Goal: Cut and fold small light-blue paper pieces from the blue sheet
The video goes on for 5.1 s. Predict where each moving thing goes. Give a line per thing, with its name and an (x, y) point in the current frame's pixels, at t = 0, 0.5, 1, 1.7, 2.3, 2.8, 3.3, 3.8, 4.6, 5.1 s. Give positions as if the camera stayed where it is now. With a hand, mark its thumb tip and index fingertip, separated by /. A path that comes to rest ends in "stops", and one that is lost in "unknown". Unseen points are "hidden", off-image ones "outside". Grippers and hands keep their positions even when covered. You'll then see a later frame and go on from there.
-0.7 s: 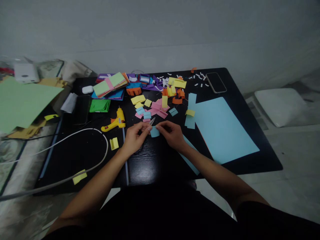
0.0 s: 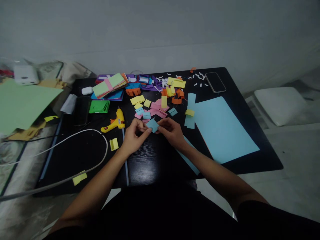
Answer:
small light-blue paper piece: (153, 125) (152, 128) (151, 131) stops
left hand: (151, 130)/(144, 129) (152, 130)/(151, 124) (150, 130)/(152, 127) (151, 131)/(153, 130) (151, 132)/(152, 130) (152, 132)/(154, 130) (152, 131)/(153, 131) (150, 131)/(153, 130) (150, 128)/(150, 127) (150, 128)/(150, 127)
right hand: (156, 128)/(158, 125) (156, 126)/(155, 124) (155, 129)/(153, 125) (154, 129)/(155, 127) (154, 130)/(154, 129) (155, 130)/(155, 129) (154, 129)/(154, 129) (154, 130)/(155, 127) (153, 132)/(152, 128) (151, 133)/(153, 128)

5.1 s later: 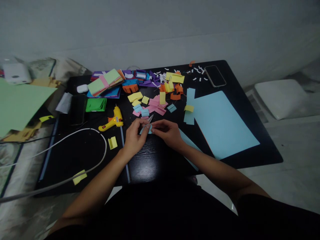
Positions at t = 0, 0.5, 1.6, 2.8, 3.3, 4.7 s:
small light-blue paper piece: (149, 130) (150, 130) (149, 129) (150, 125) (150, 124) (154, 122)
right hand: (150, 130)/(152, 126) (150, 130)/(152, 125) (150, 130)/(153, 126) (152, 128)/(152, 124) (155, 126)/(156, 121) (155, 125)/(155, 126)

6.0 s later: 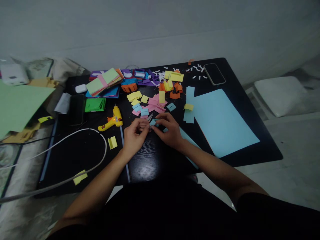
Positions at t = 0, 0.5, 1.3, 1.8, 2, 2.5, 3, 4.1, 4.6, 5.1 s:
right hand: (153, 126)/(154, 126) (153, 127)/(151, 128) (151, 128)/(156, 114) (151, 126)/(153, 123) (150, 126)/(152, 122) (151, 127)/(152, 124) (152, 128)/(153, 124) (158, 122)/(154, 124) (152, 126)/(155, 121) (152, 125)/(151, 125)

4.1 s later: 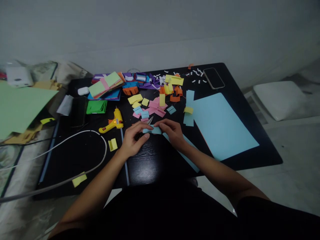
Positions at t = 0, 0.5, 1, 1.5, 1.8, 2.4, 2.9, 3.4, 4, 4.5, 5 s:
left hand: (150, 134)/(152, 130) (148, 128)/(150, 126) (148, 128)/(150, 127) (150, 129)/(151, 127) (149, 128)/(150, 128) (149, 128)/(149, 127) (149, 127)/(149, 127) (151, 127)/(150, 126) (149, 126)/(149, 124) (149, 126)/(148, 121) (151, 130)/(150, 122)
right hand: (158, 125)/(155, 126) (153, 129)/(155, 124) (152, 128)/(152, 128) (152, 129)/(151, 128) (152, 128)/(151, 128) (153, 128)/(152, 127) (154, 127)/(151, 126) (153, 126)/(154, 126) (155, 124)/(155, 124) (154, 128)/(156, 121) (152, 129)/(152, 126)

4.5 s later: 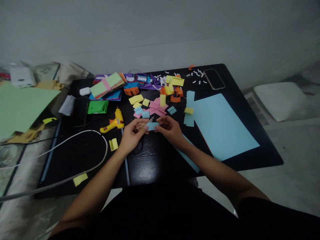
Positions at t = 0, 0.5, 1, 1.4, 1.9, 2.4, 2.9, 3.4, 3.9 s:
small light-blue paper piece: (153, 126) (152, 132) (153, 134) (152, 134) (152, 134) (152, 129) (152, 128) (153, 133) (153, 133)
left hand: (149, 126)/(149, 121) (152, 130)/(150, 122) (152, 129)/(151, 128) (148, 130)/(152, 130) (151, 129)/(151, 130) (155, 133)/(153, 130) (152, 128)/(149, 126) (152, 130)/(151, 128) (151, 132)/(151, 130)
right hand: (154, 128)/(157, 121) (153, 129)/(153, 127) (153, 128)/(154, 128) (153, 129)/(156, 125) (151, 129)/(153, 126) (153, 127)/(156, 126) (151, 133)/(153, 131) (153, 129)/(155, 127) (152, 130)/(155, 127)

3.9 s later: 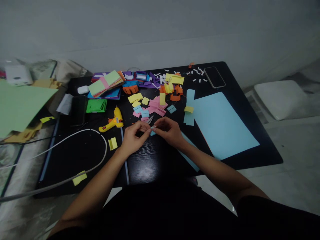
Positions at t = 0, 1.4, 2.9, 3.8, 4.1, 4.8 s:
small light-blue paper piece: (153, 132) (152, 127) (151, 127) (155, 122) (156, 120) (157, 118)
yellow hot glue gun: (115, 120) (115, 120) (115, 120) (116, 119) (116, 117) (140, 127)
left hand: (151, 131)/(150, 129) (150, 133)/(148, 133) (151, 127)/(151, 128) (112, 127)/(110, 117) (115, 123)/(114, 116) (142, 131)/(140, 133)
right hand: (151, 129)/(155, 126) (153, 128)/(157, 125) (152, 127)/(153, 127) (155, 121)/(154, 119) (156, 120)/(159, 117) (158, 118)/(159, 116)

